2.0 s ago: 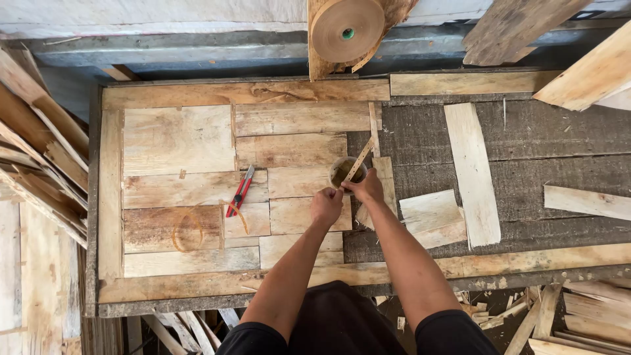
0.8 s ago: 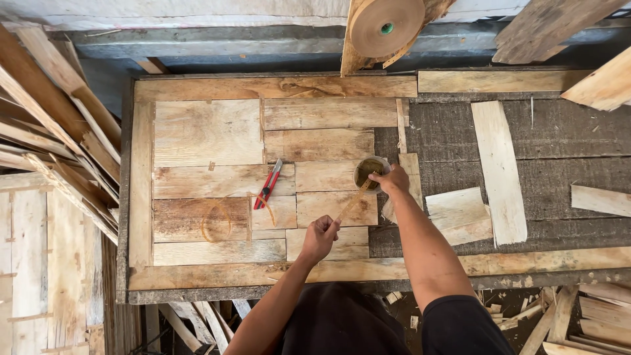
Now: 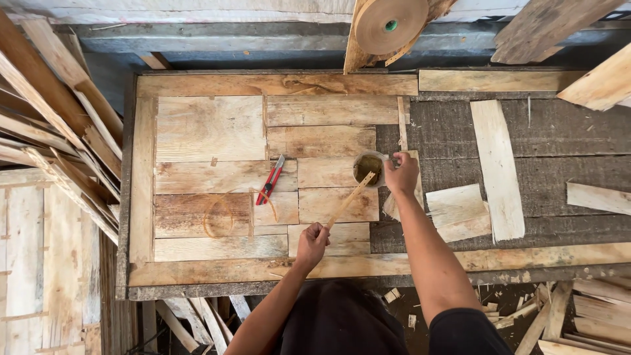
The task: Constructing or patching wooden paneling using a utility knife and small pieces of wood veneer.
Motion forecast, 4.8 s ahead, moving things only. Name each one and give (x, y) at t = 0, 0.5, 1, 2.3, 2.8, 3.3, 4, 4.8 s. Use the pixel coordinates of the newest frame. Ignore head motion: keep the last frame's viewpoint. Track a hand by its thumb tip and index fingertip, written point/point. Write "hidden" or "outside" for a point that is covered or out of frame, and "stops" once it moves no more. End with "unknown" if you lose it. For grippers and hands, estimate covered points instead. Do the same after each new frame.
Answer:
strip of brown perforated paper tape: (349, 200) (347, 200) (322, 201) (309, 194) (311, 197) (311, 199) (310, 216) (311, 212)
left hand: (327, 226)/(327, 237) (325, 227)/(324, 240) (319, 236)/(318, 248) (309, 232)/(309, 242) (311, 233)/(309, 242) (307, 233)/(304, 240) (298, 187)/(294, 171) (300, 161)/(304, 141)
right hand: (388, 159)/(396, 154) (370, 174)/(373, 175) (329, 162)/(331, 164) (314, 159)/(316, 159) (321, 167)/(323, 165) stops

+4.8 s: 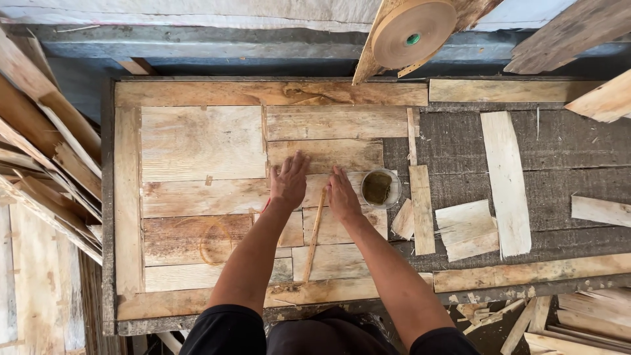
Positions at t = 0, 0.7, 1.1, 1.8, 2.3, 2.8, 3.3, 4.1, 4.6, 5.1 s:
strip of brown perforated paper tape: (315, 234) (315, 234) (312, 236) (303, 222) (296, 216) stops
left hand: (303, 177)/(307, 156) (290, 180)/(297, 161) stops
right hand: (329, 186)/(330, 185) (328, 186)/(330, 186) (322, 188)/(324, 185) (301, 173)/(304, 171) (300, 171)/(302, 169) (304, 170)/(302, 168) (303, 169)/(302, 167) (298, 168)/(306, 161) (295, 173)/(303, 163) (297, 179)/(303, 164)

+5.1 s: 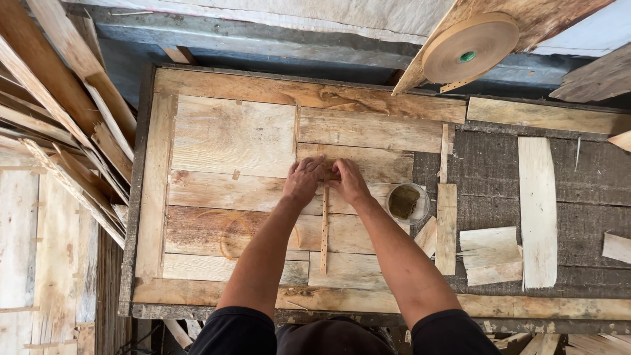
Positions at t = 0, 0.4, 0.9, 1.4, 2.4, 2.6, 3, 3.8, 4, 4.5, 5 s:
left hand: (315, 182)/(324, 166) (314, 182)/(324, 165) (314, 181)/(324, 164) (314, 182)/(324, 163) (313, 174)/(322, 158) (313, 176)/(321, 159) (316, 175)/(322, 158) (316, 195)/(320, 183) (305, 215)/(314, 205) (314, 242)/(319, 223) (313, 244)/(319, 222)
right hand: (326, 185)/(335, 170) (324, 187)/(333, 172) (323, 192)/(332, 171) (327, 182)/(336, 170) (330, 159)/(335, 165) (330, 179)/(338, 175) (331, 193)/(340, 198) (322, 200)/(340, 197) (321, 203)/(340, 196) (322, 207)/(339, 194) (325, 222)/(336, 196)

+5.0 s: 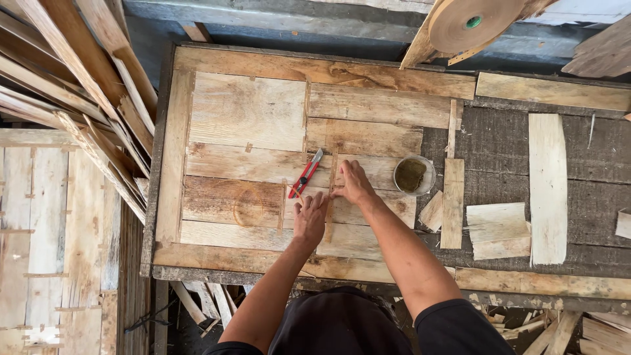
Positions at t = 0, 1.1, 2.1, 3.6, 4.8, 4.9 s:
left hand: (319, 217)/(325, 195) (318, 213)/(326, 199) (330, 228)/(323, 217) (333, 221)/(329, 225) (371, 246)/(366, 245) (368, 242)/(363, 241)
right hand: (331, 197)/(342, 171) (329, 186)/(347, 170) (343, 203)/(346, 200) (328, 193)/(349, 203) (326, 193)/(346, 209) (327, 194)/(348, 208)

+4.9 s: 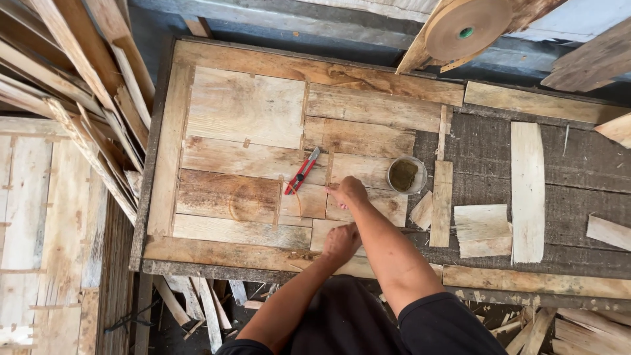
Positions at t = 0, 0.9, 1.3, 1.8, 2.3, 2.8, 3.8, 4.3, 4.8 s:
strip of brown perforated paper tape: hidden (335, 233) (323, 220) (349, 222) (395, 199) (422, 181) (414, 169) stops
left hand: (361, 236)/(356, 235) (327, 244)/(323, 243) (318, 232)/(319, 231) (351, 225)/(348, 224) (375, 218)/(372, 219) (396, 201)/(394, 200) (393, 176)/(385, 178) (389, 175)/(383, 177) (390, 183)/(385, 181)
right hand: (322, 190)/(342, 203) (330, 185)/(341, 193) (347, 192)/(343, 194) (354, 216)/(355, 220) (386, 207)/(388, 209) (417, 184)/(419, 183) (393, 172)/(406, 174) (391, 173)/(412, 170) (392, 173)/(406, 175)

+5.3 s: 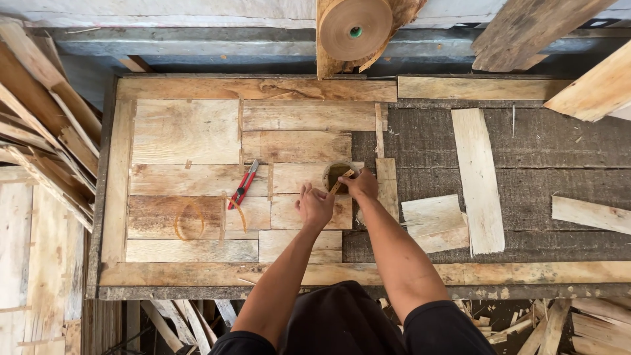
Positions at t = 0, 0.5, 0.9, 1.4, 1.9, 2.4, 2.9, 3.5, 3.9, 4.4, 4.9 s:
strip of brown perforated paper tape: (339, 183) (329, 200) (330, 203) (326, 206) (297, 229) (264, 251) (248, 253) (253, 272) (256, 282) (255, 259) (251, 258)
left hand: (332, 197)/(328, 201) (318, 217)/(317, 219) (315, 224)/(314, 227) (312, 226)/(310, 228) (288, 250)/(289, 255) (241, 279)/(241, 269) (243, 268)/(242, 248) (237, 268)/(242, 243) (239, 270)/(243, 244) (248, 271)/(242, 243) (243, 270)/(251, 242)
right hand: (338, 178)/(357, 176) (341, 177)/(360, 177) (356, 171)/(359, 171) (341, 185)/(344, 186) (305, 203)/(311, 202) (271, 236)/(276, 234) (259, 248)/(263, 245) (256, 279)/(260, 281) (262, 256)/(266, 255) (256, 240)/(261, 238) (252, 232)/(256, 230)

